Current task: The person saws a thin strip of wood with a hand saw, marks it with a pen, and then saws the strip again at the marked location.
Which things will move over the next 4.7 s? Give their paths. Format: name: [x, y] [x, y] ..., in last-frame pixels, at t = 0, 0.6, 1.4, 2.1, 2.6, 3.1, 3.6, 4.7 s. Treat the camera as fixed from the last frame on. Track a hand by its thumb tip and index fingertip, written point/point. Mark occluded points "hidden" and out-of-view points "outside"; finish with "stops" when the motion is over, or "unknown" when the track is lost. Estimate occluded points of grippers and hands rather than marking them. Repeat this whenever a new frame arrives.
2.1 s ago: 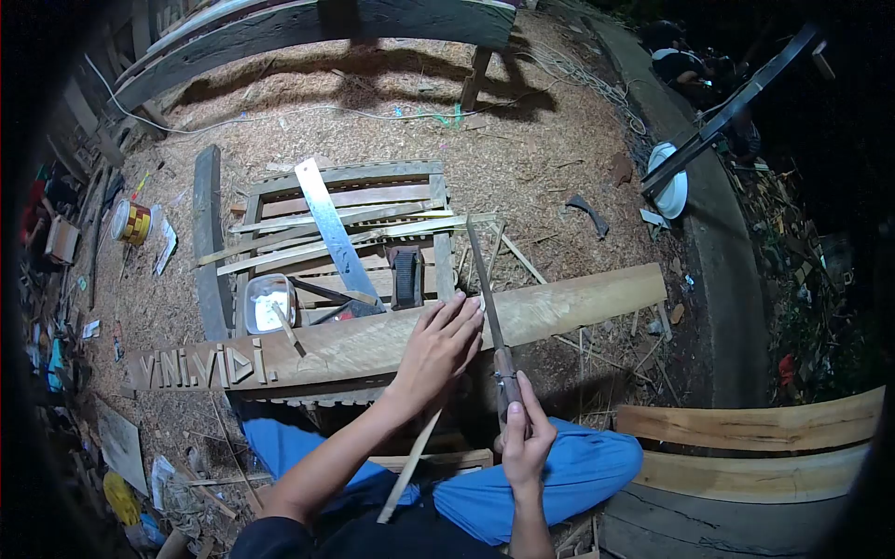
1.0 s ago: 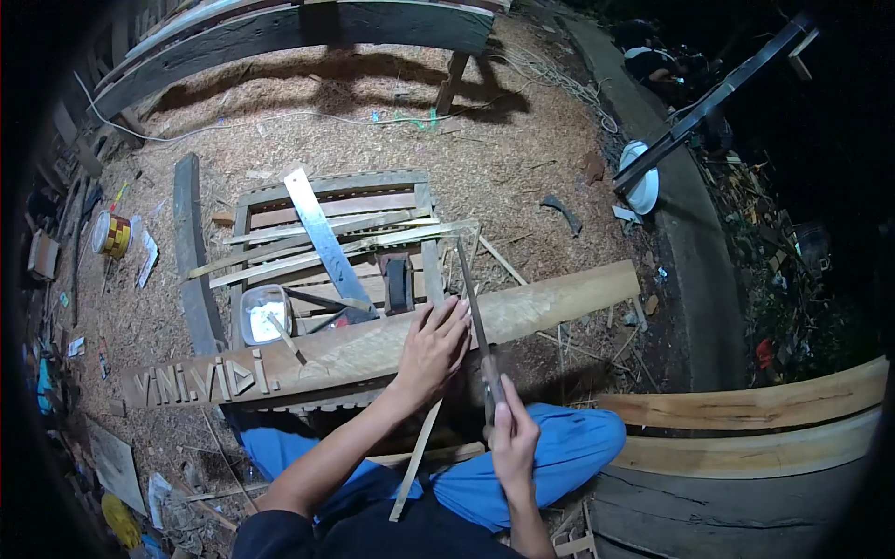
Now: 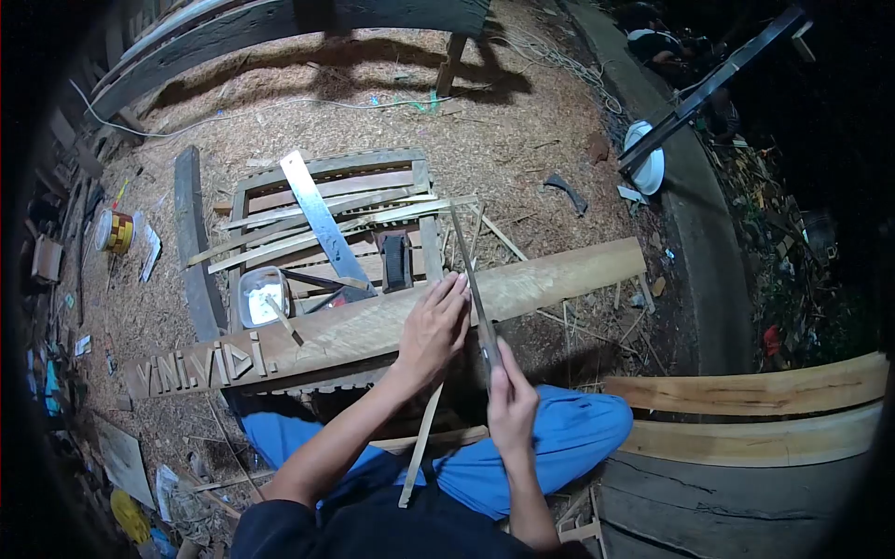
hand saw with wooden handle: [481, 314] [481, 302] [487, 330] [484, 311] [491, 325] [491, 330] [484, 308] [485, 300]
right hand: [499, 365]/[507, 336] [494, 354]/[499, 329] [502, 386]/[505, 361] [502, 364]/[505, 339] [511, 376]/[511, 353] [510, 383]/[512, 357] [503, 364]/[505, 339] [504, 351]/[502, 330]

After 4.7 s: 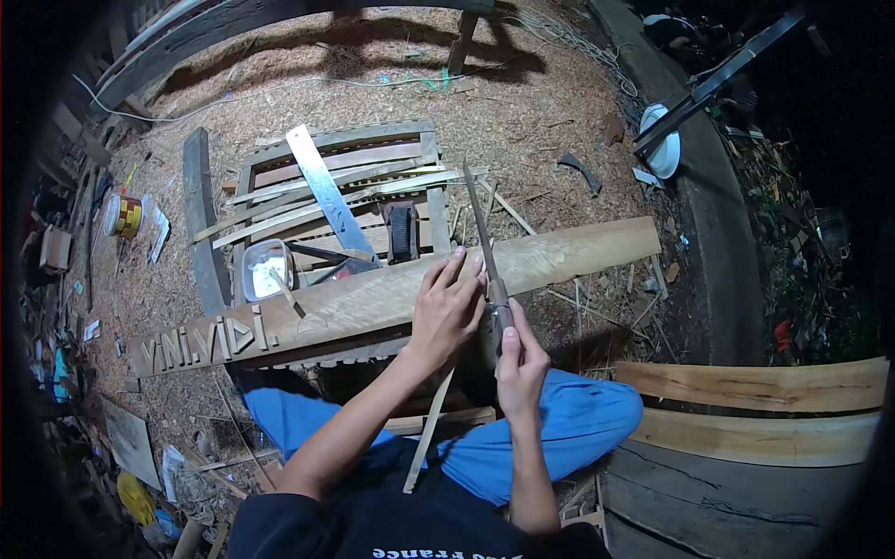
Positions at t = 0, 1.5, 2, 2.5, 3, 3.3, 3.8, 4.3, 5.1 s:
hand saw with wooden handle: [492, 273] [499, 293] [516, 323] [520, 286] [524, 270] [499, 264] [481, 277] [482, 287] [462, 291]
thin wood strip: [447, 377] [449, 377] [454, 375] [449, 370] [426, 341] [353, 335] [355, 357] [397, 384] [413, 385]
left hand: [479, 295]/[482, 271] [480, 294]/[483, 267] [480, 287]/[478, 263] [479, 291]/[474, 268] [466, 267]/[462, 239] [418, 295]/[422, 258] [412, 338]/[415, 278] [450, 297]/[451, 268] [447, 293]/[444, 270]
right hand: [511, 327]/[510, 305] [520, 346]/[524, 317] [537, 398]/[539, 372] [533, 355]/[537, 326] [538, 357]/[543, 319] [518, 355]/[524, 316] [500, 360]/[507, 323] [496, 354]/[503, 323] [477, 355]/[482, 326]

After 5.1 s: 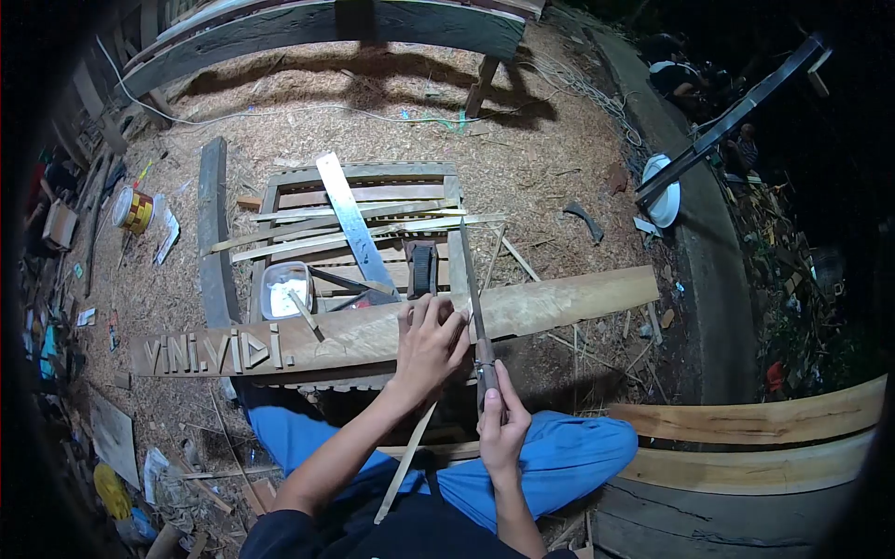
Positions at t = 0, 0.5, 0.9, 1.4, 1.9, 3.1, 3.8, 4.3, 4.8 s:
hand saw with wooden handle: [480, 328] [476, 332] [479, 337] [477, 314] [483, 353] [483, 348] [475, 309] [473, 312] [474, 321]
right hand: [491, 388]/[495, 362] [490, 388]/[493, 365] [492, 391]/[495, 367] [488, 370]/[491, 348] [498, 406]/[501, 382] [501, 417]/[505, 391] [495, 360]/[495, 337] [486, 363]/[486, 341] [490, 376]/[491, 356]

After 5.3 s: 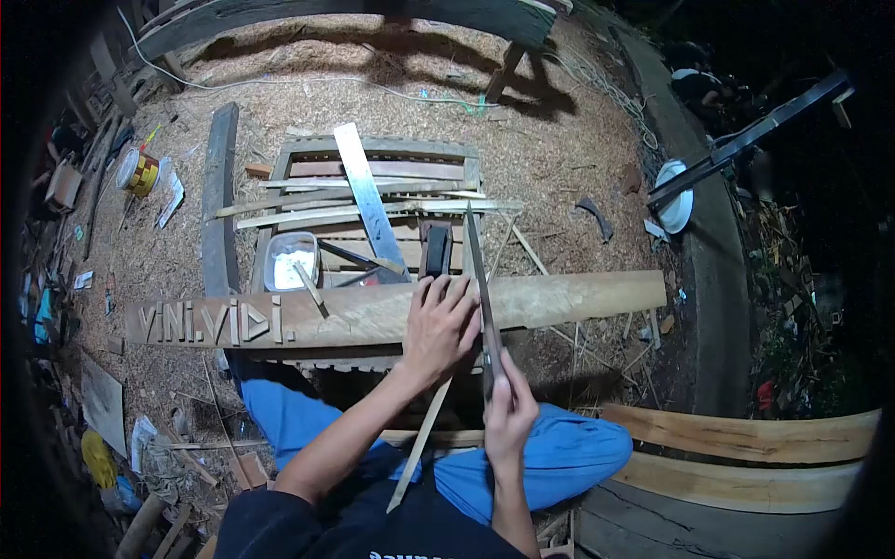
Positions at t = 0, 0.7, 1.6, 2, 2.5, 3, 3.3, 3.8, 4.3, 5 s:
hand saw with wooden handle: [487, 313] [491, 335] [488, 323] [486, 311] [487, 308] [485, 300] [488, 312] [494, 322] [497, 336] [508, 302]
left hand: [475, 311]/[474, 293] [475, 310]/[472, 293] [474, 308]/[471, 289] [472, 306]/[470, 282] [475, 311]/[471, 287] [473, 306]/[473, 286] [474, 306]/[473, 285] [472, 295]/[470, 274] [470, 294]/[469, 271] [473, 308]/[470, 285]
right hand: [501, 375]/[504, 351] [504, 401]/[503, 376] [502, 391]/[502, 367] [501, 371]/[500, 348] [500, 369]/[501, 345] [500, 354]/[498, 330] [505, 374]/[504, 352] [516, 374]/[511, 355] [518, 394]/[516, 374] [524, 368]/[529, 342]

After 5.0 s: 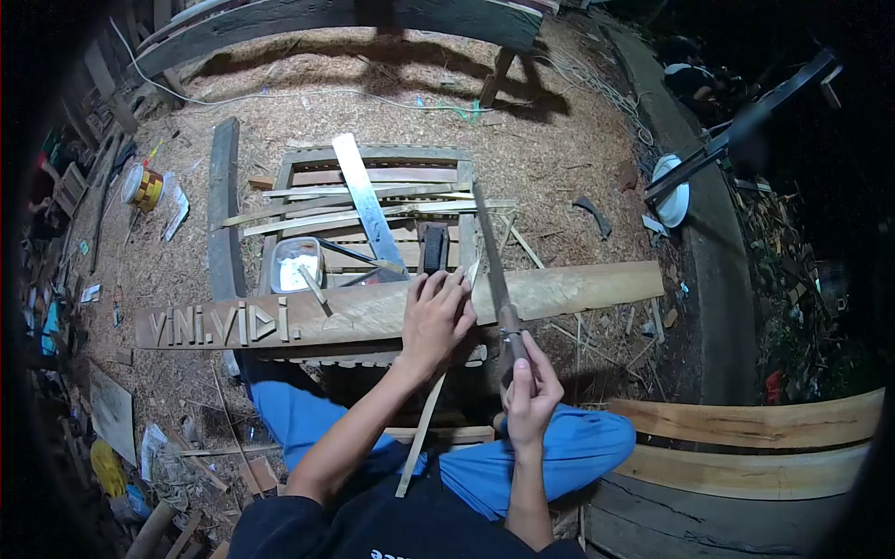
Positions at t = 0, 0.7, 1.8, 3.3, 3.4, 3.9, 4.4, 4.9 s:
hand saw with wooden handle: [501, 293] [481, 309] [476, 295] [486, 312] [483, 308] [485, 319] [485, 303] [488, 321]
right hand: [519, 356]/[523, 332] [494, 360]/[498, 336] [492, 350]/[494, 331] [506, 368]/[506, 348] [500, 364]/[502, 343] [502, 368]/[503, 345] [501, 350]/[501, 329] [504, 368]/[505, 347]

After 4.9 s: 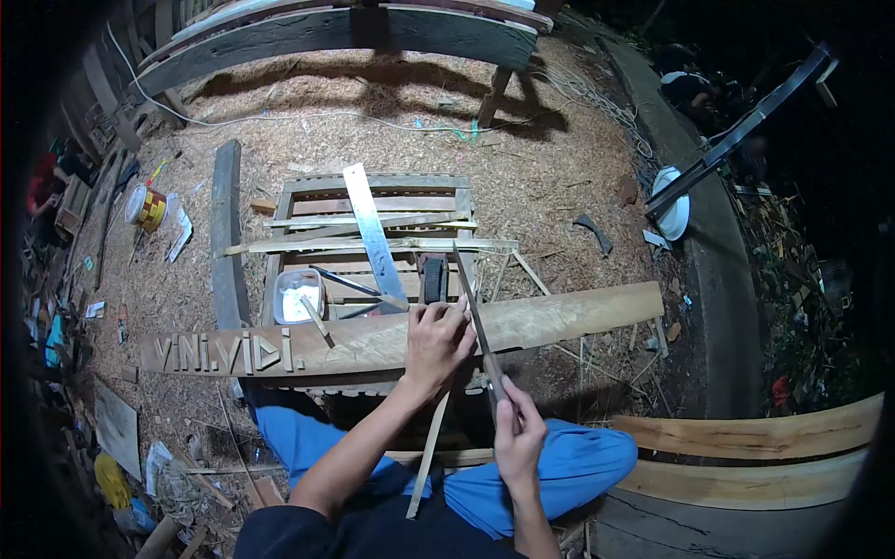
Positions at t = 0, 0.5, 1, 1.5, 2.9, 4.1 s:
hand saw with wooden handle: [487, 352] [487, 355] [484, 334] [501, 326] [457, 285] [457, 285]
thin wood strip: [441, 407] [437, 409] [432, 410] [445, 398] [336, 392] [385, 397]
left hand: [470, 325]/[465, 295] [470, 323]/[466, 293] [472, 327]/[469, 297] [469, 325]/[465, 297] [393, 367]/[392, 330] [444, 365]/[449, 330]
right hand: [503, 398]/[504, 377] [503, 396]/[505, 373] [501, 387]/[500, 369] [513, 400]/[517, 377] [430, 353]/[439, 313] [474, 339]/[468, 322]

